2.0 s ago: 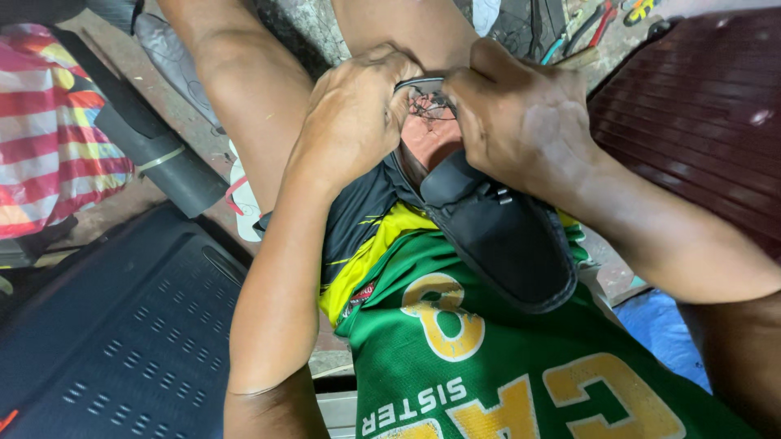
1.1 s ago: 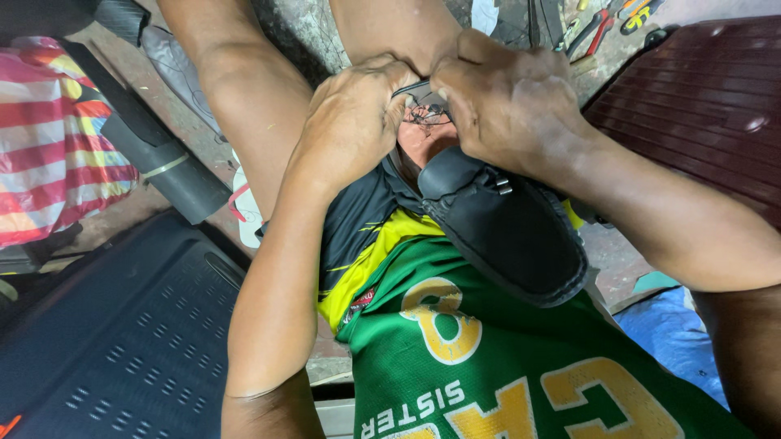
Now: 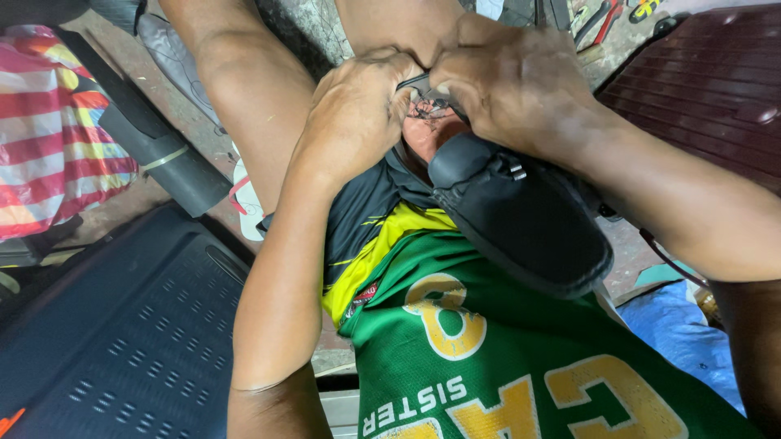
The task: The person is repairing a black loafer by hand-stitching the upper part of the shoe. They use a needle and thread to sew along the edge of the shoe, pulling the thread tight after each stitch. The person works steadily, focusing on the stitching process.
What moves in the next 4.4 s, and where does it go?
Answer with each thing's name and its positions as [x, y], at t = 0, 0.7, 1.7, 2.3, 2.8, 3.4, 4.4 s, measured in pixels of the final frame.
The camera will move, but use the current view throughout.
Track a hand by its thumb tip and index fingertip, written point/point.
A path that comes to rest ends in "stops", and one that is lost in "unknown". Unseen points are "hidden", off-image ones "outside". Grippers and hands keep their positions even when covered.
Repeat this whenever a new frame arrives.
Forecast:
black loafer: [498, 195] [492, 205] [485, 207] [481, 217] [492, 207] [455, 191] [446, 183]
sewing needle with black thread: hidden hidden hidden hidden hidden [466, 68] [488, 70]
left hand: [408, 89]/[411, 79] [409, 93]/[416, 80] [411, 114]/[425, 82] [416, 104]/[419, 86] [403, 100]/[413, 65] [410, 73]/[407, 35] [412, 91]/[416, 74]
right hand: [442, 90]/[453, 93] [457, 90]/[464, 65] [462, 82]/[470, 70] [457, 108]/[449, 115] [461, 119]/[455, 103] [452, 86]/[453, 65] [457, 83]/[464, 59]

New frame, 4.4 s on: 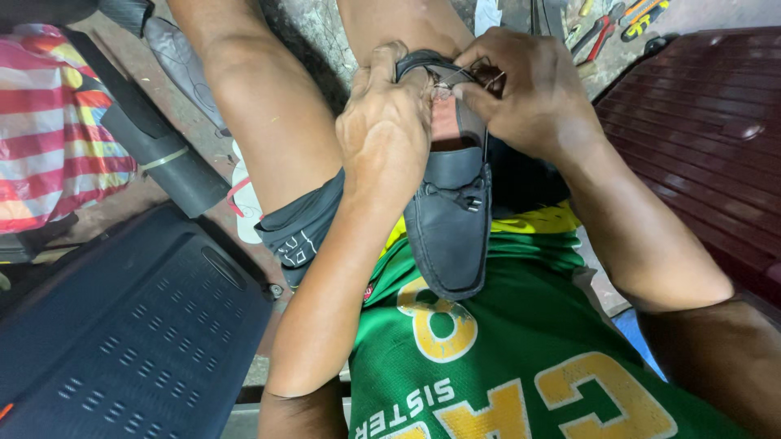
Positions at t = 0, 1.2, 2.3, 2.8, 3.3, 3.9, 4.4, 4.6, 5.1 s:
black loafer: [449, 189] [463, 185] [470, 182] [474, 195] [465, 182] [469, 182] [467, 180] [463, 179] [456, 177]
sewing needle with black thread: [493, 80] hidden [442, 109] [464, 92] [509, 106] [546, 167] [579, 222] [625, 170] [556, 117]
left hand: [418, 98]/[423, 81] [423, 105]/[429, 75] [427, 151]/[424, 120] [441, 147]/[437, 134] [415, 110]/[406, 76] [428, 63]/[433, 49] [420, 60]/[423, 47] [413, 58]/[417, 42] [401, 64]/[400, 48]
right hand: [463, 92]/[470, 68] [458, 83]/[450, 73] [472, 78]/[484, 44] [451, 115]/[444, 83] [539, 62]/[543, 62] [587, 231]/[592, 222] [629, 259]/[613, 244] [633, 137]/[620, 132] [621, 18]/[618, 61]

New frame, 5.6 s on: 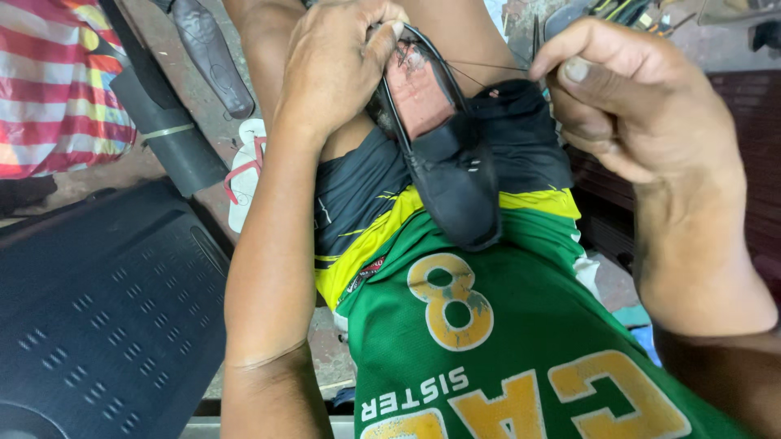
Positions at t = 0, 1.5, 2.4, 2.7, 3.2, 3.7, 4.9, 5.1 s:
black loafer: [442, 146] [430, 213] [382, 271] [374, 270] [381, 253] [372, 256] [371, 242] [368, 243]
sewing needle with black thread: [536, 43] hidden hidden hidden [436, 48] [421, 57] [354, 30] [354, 30]
left hand: [395, 26]/[396, 25] [402, 80]/[405, 72] [363, 109]/[369, 104] [338, 125]/[344, 118] [335, 133]/[343, 122] [345, 130]/[345, 123] [311, 114]/[317, 118] [305, 112]/[311, 115]
right hand: [574, 72]/[549, 75] outside [436, 134]/[424, 123] [461, 87]/[456, 87] [433, 37]/[436, 40] [416, 46]/[422, 46] [349, 120]/[351, 122] [341, 107]/[337, 118]

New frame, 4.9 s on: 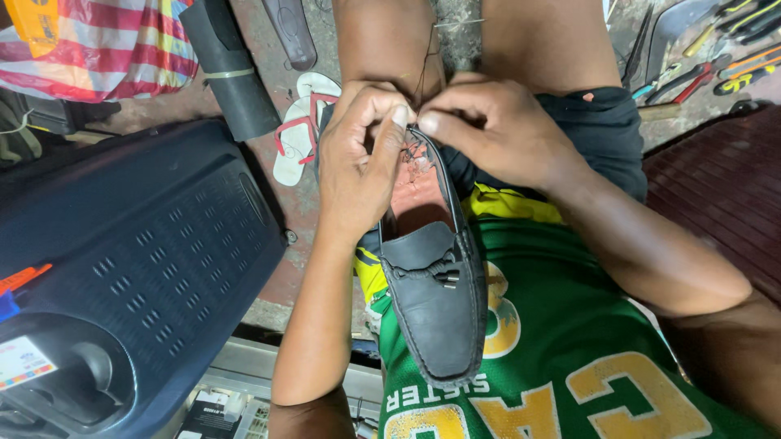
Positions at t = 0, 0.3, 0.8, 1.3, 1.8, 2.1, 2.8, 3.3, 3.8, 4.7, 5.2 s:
left hand: [399, 113]/[402, 117] [392, 108]/[395, 111] [389, 101]/[395, 105] [389, 100]/[390, 101] [391, 104]/[394, 106] [397, 106]/[398, 109] [376, 104]/[379, 108] [359, 124]/[362, 133] [374, 150]/[349, 137] [225, 124]/[231, 113] [184, 85]/[193, 76]
right hand: [431, 123]/[430, 124] [424, 107]/[416, 116] [440, 90]/[431, 107] [417, 111]/[415, 114] [434, 94]/[434, 97] [440, 94]/[441, 98] [421, 150]/[416, 129] [439, 148]/[433, 118] [437, 152]/[420, 117] [433, 156]/[423, 117] [440, 157]/[416, 110]

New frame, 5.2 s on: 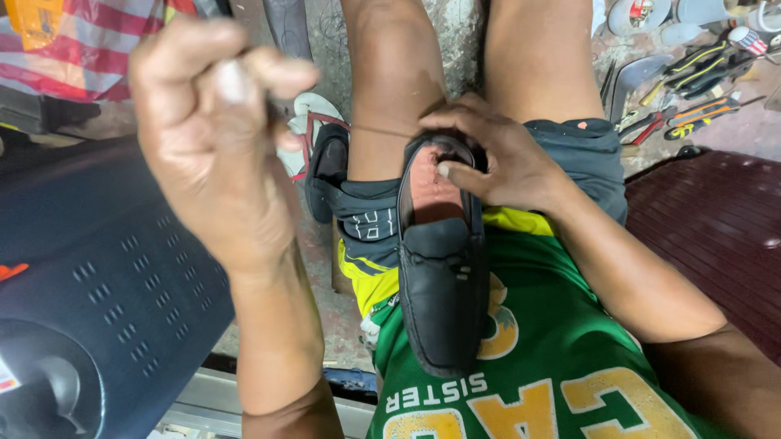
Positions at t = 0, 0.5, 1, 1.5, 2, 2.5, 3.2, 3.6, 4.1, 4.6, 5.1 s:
sewing needle with black thread: hidden hidden [531, 19] hidden hidden hidden hidden hidden hidden [496, 104] hidden
left hand: [238, 70]/[243, 63] [468, 29]/outside [423, 135]/[434, 114] [417, 148]/[422, 130] [411, 149]/[406, 129] [429, 175]/[416, 150] [424, 174]/[421, 162] [424, 189]/[423, 177] [408, 167]/[413, 137] [432, 126]/[438, 117] [435, 137]/[441, 122]
right hand: [447, 170]/[428, 123] [492, 108]/[488, 121] [544, 47]/[525, 70] [519, 59]/[511, 66] [447, 167]/[460, 154] [456, 152]/[473, 152] [448, 156]/[464, 154] [451, 156]/[464, 156] [458, 139]/[445, 124] [530, 84]/[530, 106] [531, 83]/[529, 109]

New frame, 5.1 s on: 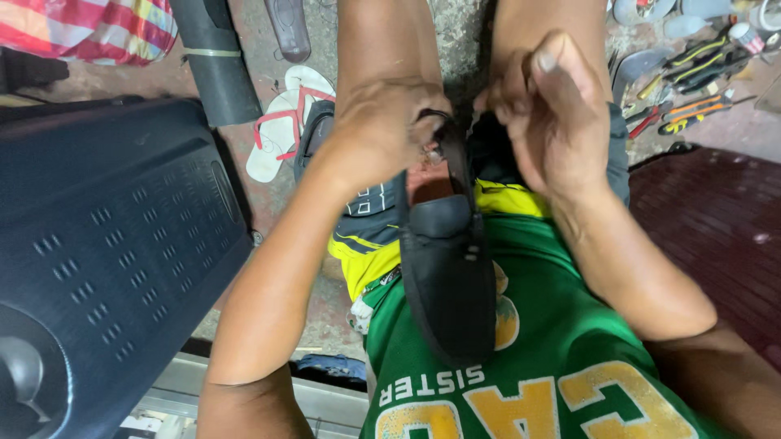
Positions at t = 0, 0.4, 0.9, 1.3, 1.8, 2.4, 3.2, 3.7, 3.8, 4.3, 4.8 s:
black loafer: [445, 241] [440, 239] [440, 236] [442, 238] [441, 235] [433, 235] [465, 221] [474, 225] [487, 228] [478, 234] [444, 204]
left hand: [435, 120]/[442, 104] [415, 129]/[428, 110] [399, 131]/[427, 107] [414, 133]/[436, 111] [420, 124]/[431, 113] [409, 129]/[430, 112] [424, 120]/[434, 101] [451, 121]/[456, 104] [454, 118]/[458, 102] [419, 132]/[420, 127] [376, 108]/[376, 109]
right hand: [541, 62]/[537, 91] [529, 20]/[517, 57] [529, 19]/[517, 59] [539, 17]/[531, 57] [515, 110]/[513, 127] [504, 107]/[505, 132] [491, 125]/[495, 145] [556, 53]/[554, 72] [573, 26]/[570, 42] [613, 77]/[607, 83] [589, 113]/[596, 112]

